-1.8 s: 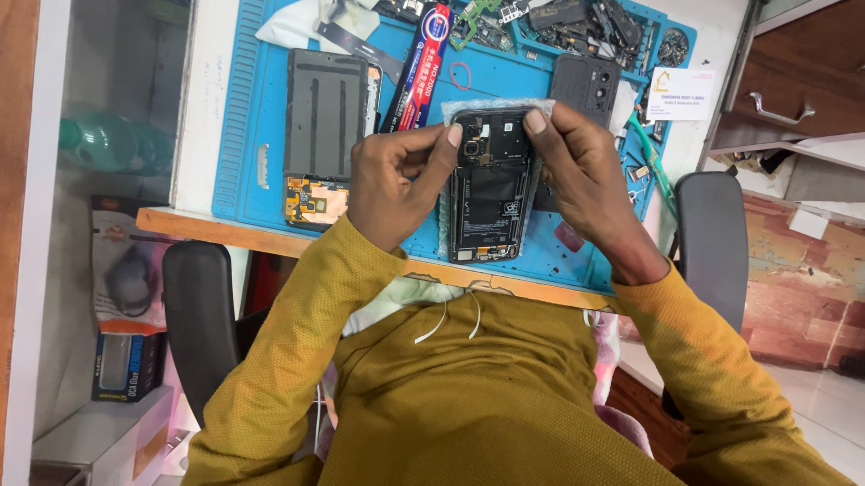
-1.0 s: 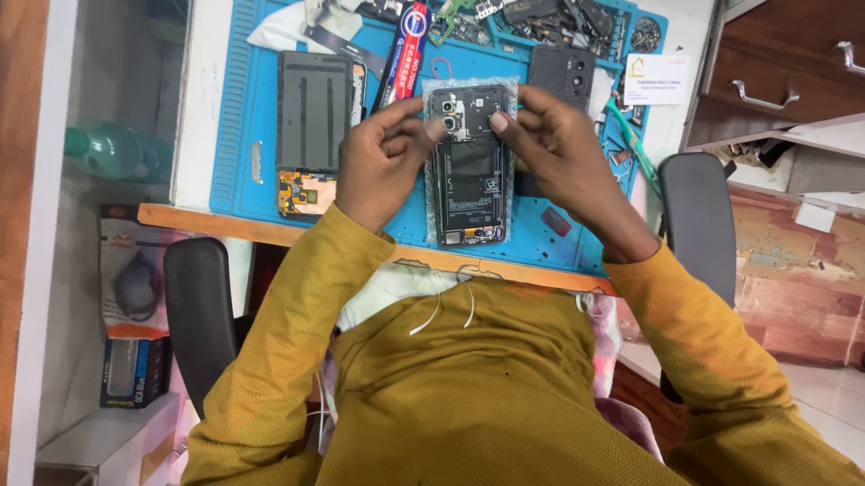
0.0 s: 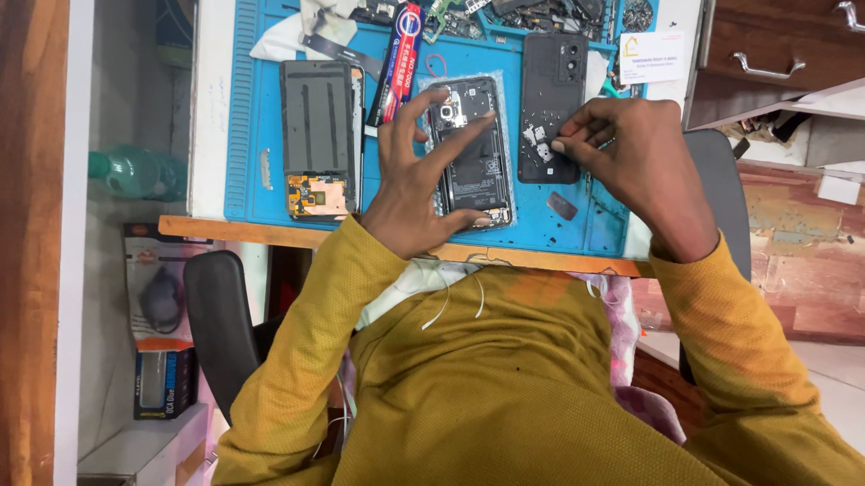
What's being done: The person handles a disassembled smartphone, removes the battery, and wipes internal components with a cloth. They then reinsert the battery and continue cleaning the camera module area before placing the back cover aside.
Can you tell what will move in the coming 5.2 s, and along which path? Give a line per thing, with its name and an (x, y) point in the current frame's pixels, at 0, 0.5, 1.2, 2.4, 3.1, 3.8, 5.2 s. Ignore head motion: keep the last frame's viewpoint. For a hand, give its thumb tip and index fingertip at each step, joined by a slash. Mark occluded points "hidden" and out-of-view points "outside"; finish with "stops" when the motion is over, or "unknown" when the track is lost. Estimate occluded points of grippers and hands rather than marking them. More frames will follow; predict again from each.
small circuit board: (542, 150) (548, 145) (555, 136) (495, 169) (483, 214) (485, 213) (492, 213)
left hand: (489, 230)/(488, 126) (499, 231)/(483, 115) (493, 217)/(491, 121) (481, 169)/(495, 173) (463, 202)/(450, 194) (473, 210)/(451, 198) (475, 218)/(453, 199)
right hand: (560, 145)/(569, 130) (559, 151)/(569, 139) (574, 149)/(582, 141) (539, 174)/(527, 156) (512, 211)/(506, 203) (507, 210)/(508, 201) (521, 212)/(512, 198)

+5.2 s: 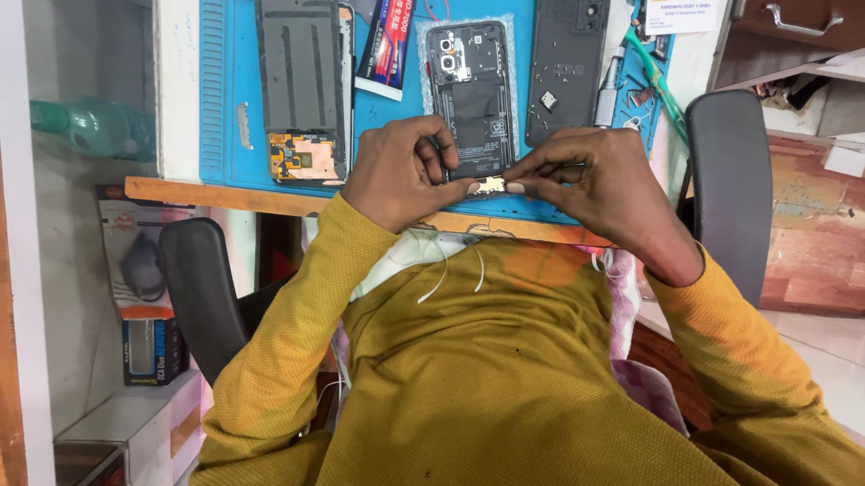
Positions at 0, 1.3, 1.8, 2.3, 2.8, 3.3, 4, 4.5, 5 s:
right hand: (521, 185)/(513, 169) (518, 183)/(518, 165) (505, 179)/(517, 166) (502, 174)/(517, 163) (512, 178)/(519, 163) (521, 182)/(516, 163) (520, 186)/(517, 164) (516, 191)/(515, 165) (514, 190)/(514, 165)

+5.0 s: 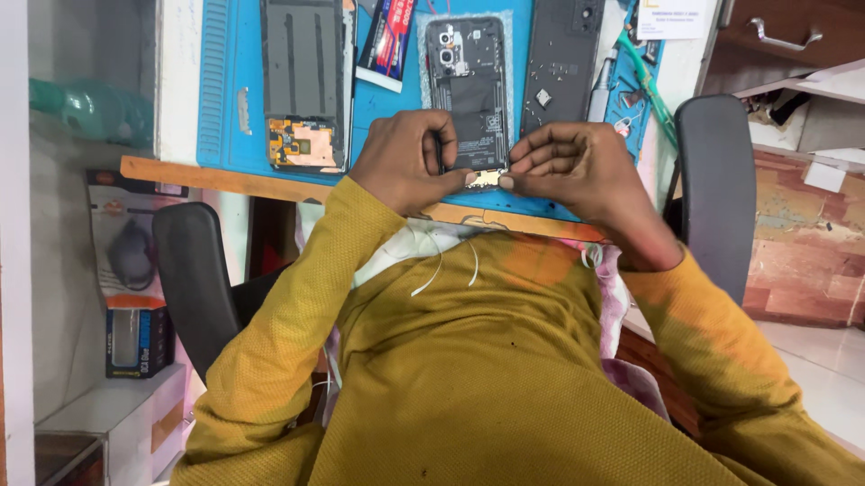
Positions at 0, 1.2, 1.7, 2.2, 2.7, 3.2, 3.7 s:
small circuit board: (485, 178) (488, 172) (489, 176) (489, 176) (495, 175) (505, 170) hidden
left hand: (470, 179)/(442, 167) (469, 175)/(441, 164) (472, 179)/(444, 168) (476, 178)/(445, 165) (474, 179)/(461, 161) (502, 183)/(497, 162) (483, 180)/(484, 168)
right hand: (515, 184)/(515, 159) (514, 169)/(513, 155) (520, 166)/(516, 155) (521, 163)/(515, 154) (525, 187)/(524, 159) stops

